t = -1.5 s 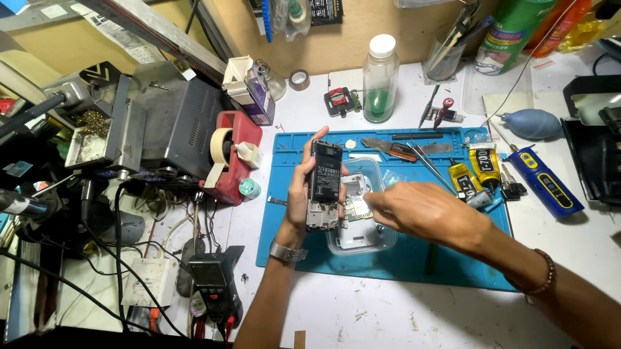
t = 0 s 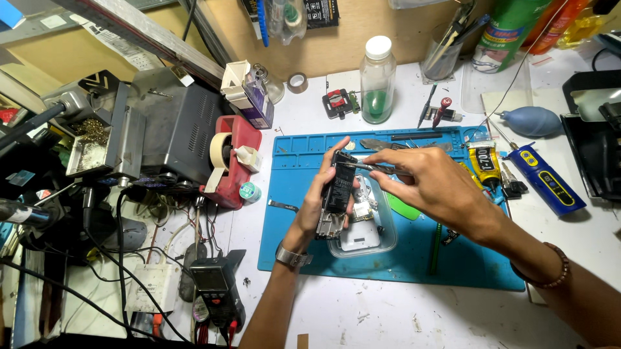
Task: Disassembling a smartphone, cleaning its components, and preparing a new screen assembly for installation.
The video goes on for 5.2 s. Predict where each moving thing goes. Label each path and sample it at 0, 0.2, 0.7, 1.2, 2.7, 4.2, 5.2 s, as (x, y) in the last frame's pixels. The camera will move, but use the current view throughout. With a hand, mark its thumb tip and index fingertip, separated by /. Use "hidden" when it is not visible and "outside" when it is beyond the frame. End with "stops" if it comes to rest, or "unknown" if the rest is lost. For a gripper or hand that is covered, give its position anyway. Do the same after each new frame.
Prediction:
smartphone frame with black battery: (336, 195) (341, 196) (343, 197) (338, 196) (324, 190) (332, 194) (317, 188)
silver precision screwdriver: (382, 170) (381, 169) (380, 170) (385, 172) (385, 164) (390, 163) (386, 197)
black plastic speaker cover: (345, 159) (347, 162) (352, 163) (346, 161) (331, 153) (343, 159) (320, 151)
left hand: (333, 169)/(347, 136) (339, 173)/(351, 141) (343, 175)/(356, 142) (336, 173)/(349, 138) (306, 162)/(349, 155) (331, 171)/(347, 144) (299, 155)/(347, 160)
right hand: (379, 175)/(368, 167) (387, 159)/(385, 176) (392, 164)/(395, 177) (387, 177)/(378, 162) (386, 172)/(380, 166) (385, 169)/(399, 167) (381, 203)/(370, 192)

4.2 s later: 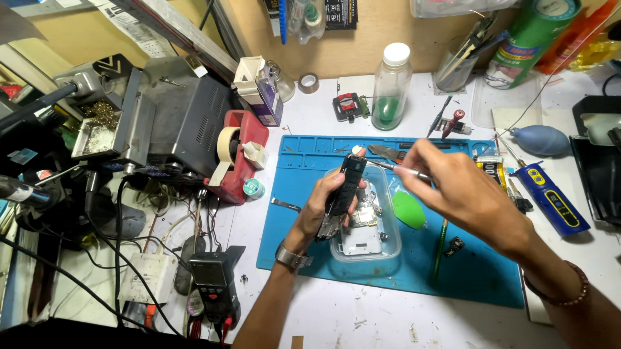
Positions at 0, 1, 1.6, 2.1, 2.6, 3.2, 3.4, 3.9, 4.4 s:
smartphone frame with black battery: (342, 197) (327, 189) (331, 190) (330, 190) (336, 193) (339, 194) (340, 193) (337, 193) (327, 189)
silver precision screwdriver: (404, 171) (396, 204) (396, 187) (396, 171) (396, 174) (388, 174) (399, 180) (389, 177) hidden
black plastic speaker cover: (355, 163) (334, 153) (338, 153) (338, 154) (346, 158) (349, 159) (351, 159) (348, 159) (333, 153)
left hand: (343, 174)/(359, 147) (312, 155)/(360, 164) (317, 164)/(353, 148) (318, 162)/(351, 144) (327, 166)/(357, 147) (333, 171)/(362, 172) (335, 170)/(362, 172) (328, 164)/(366, 171) (305, 155)/(359, 160)
right hand: (399, 176)/(411, 175) (390, 210)/(379, 198) (405, 192)/(393, 184) (395, 181)/(398, 171) (388, 181)/(389, 175) (397, 174)/(402, 178) (399, 190)/(401, 163) (398, 184)/(389, 179) (393, 203)/(376, 200)

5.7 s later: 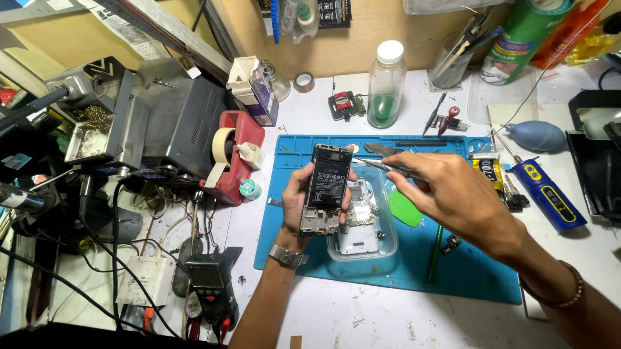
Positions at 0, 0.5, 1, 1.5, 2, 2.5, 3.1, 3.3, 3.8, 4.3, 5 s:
silver precision screwdriver: (390, 168) (391, 168) (387, 167) (396, 173) (389, 171) (377, 179) (396, 191) (402, 194) (392, 169) (387, 171) (390, 175)
left hand: (312, 164)/(351, 148) (319, 167)/(356, 156) (325, 170)/(356, 174) (324, 170)/(357, 172) (313, 159)/(360, 170) (300, 156)/(351, 163) (300, 156)/(347, 160) (298, 156)/(349, 165) (306, 157)/(355, 169) (315, 161)/(360, 170) (320, 165)/(356, 168)
right hand: (390, 180)/(384, 166) (390, 173)/(391, 176) (394, 168)/(404, 183) (393, 185)/(404, 164) (395, 178)/(386, 169) (383, 186)/(372, 182) (400, 195)/(381, 184) (410, 204)/(397, 189) (391, 176)/(385, 168) (394, 172)/(394, 185) (393, 180)/(397, 178)

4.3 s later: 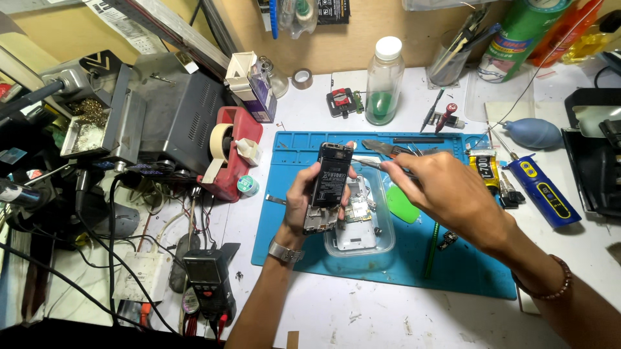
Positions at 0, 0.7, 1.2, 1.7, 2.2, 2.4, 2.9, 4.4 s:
smartphone frame with black battery: (328, 188) (330, 186) (332, 189) (328, 189) (326, 186) (326, 186) (326, 186) (351, 205)
silver precision screwdriver: (384, 167) (388, 171) (393, 174) (387, 171) (389, 198) (388, 189) (386, 167) (371, 189)
black plastic speaker cover: (337, 152) (337, 151) (341, 153) (335, 153) (332, 149) (331, 150) (333, 150) (360, 166)
left hand: (313, 157)/(358, 166) (318, 160)/(354, 164) (322, 166)/(356, 166) (316, 164)/(348, 145) (308, 155)/(354, 164) (308, 154)/(353, 163) (307, 155)/(355, 164) (344, 174)/(377, 195)
right hand: (391, 168)/(392, 181) (391, 175)/(394, 174) (375, 187)/(397, 152) (384, 181)/(398, 176) (385, 198)/(377, 194) (390, 208)/(375, 208) (398, 175)/(381, 163) (368, 182)/(370, 166)

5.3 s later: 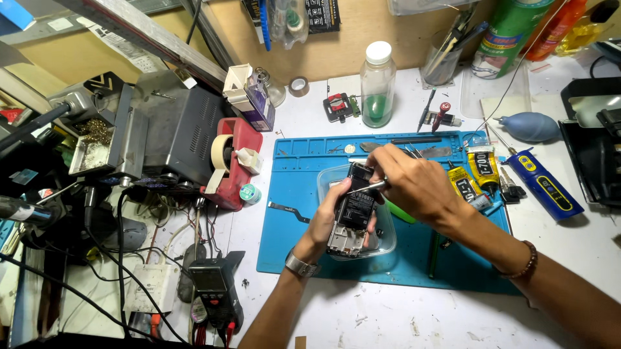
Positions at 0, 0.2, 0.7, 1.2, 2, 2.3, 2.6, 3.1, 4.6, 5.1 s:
smartphone frame with black battery: (354, 210) (348, 203) (348, 180) (347, 182) (328, 173) (317, 184) (319, 187) (348, 205) (354, 214) (354, 215)
silver precision screwdriver: (378, 184) (391, 171) (401, 161) (399, 162) (402, 153) (389, 166) (389, 164) (393, 167) (385, 182) (385, 182)
black plastic speaker cover: (361, 172) (355, 167) hidden hidden (386, 159) (374, 177) (364, 238) stops
small green circuit board: hidden hidden hidden hidden hidden (306, 148) (307, 150) (350, 167) (359, 174) (359, 175)
left hand: (343, 178)/(381, 197) (337, 172)/(376, 187) (358, 191)/(346, 142) (359, 194)/(350, 145) (335, 189)/(321, 138) (292, 165)/(325, 139) (295, 164)/(323, 135) (330, 179)/(378, 186) (345, 183)/(381, 193) (348, 182)/(381, 191)
right hand: (375, 177)/(379, 169) (370, 164)/(369, 159) (372, 178)/(361, 177) (374, 180)/(366, 179) (386, 169)/(376, 171) (388, 173)/(386, 181) (382, 170)/(376, 157) (369, 170)/(362, 159) (366, 186)/(369, 167) (365, 185)/(374, 170)

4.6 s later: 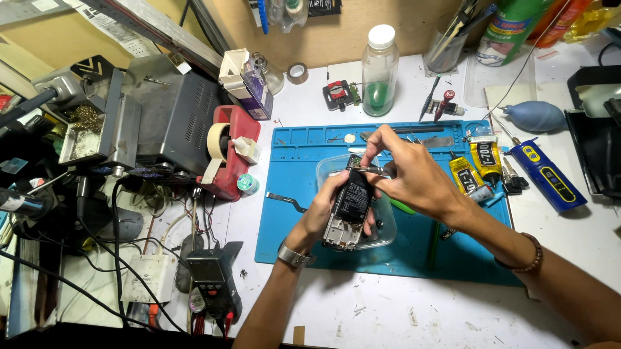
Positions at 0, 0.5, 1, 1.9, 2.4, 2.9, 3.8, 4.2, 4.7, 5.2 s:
smartphone frame with black battery: (351, 204) (352, 205) (349, 201) (354, 204) (346, 199) (347, 199) (321, 186) (311, 180) (314, 179) (319, 180)
silver precision screwdriver: (383, 172) (384, 171) (383, 167) (388, 168) (391, 159) (388, 167) (404, 149) (388, 172) (402, 158) (406, 159)
left hand: (342, 173)/(380, 182) (346, 172)/(380, 180) (340, 169)/(376, 193) (347, 175)/(381, 194) (333, 168)/(378, 190) (333, 168)/(377, 192) (300, 153)/(326, 133) (286, 149)/(309, 127) (284, 149)/(309, 122) (290, 150)/(315, 121)
right hand: (365, 175)/(367, 156) (363, 174)/(373, 158) (368, 170)/(369, 153) (363, 172)/(372, 154) (367, 162)/(363, 146) (364, 166)/(364, 155) (400, 153)/(394, 146) (388, 181)/(370, 173) (406, 168)/(394, 153) (417, 168)/(410, 151)

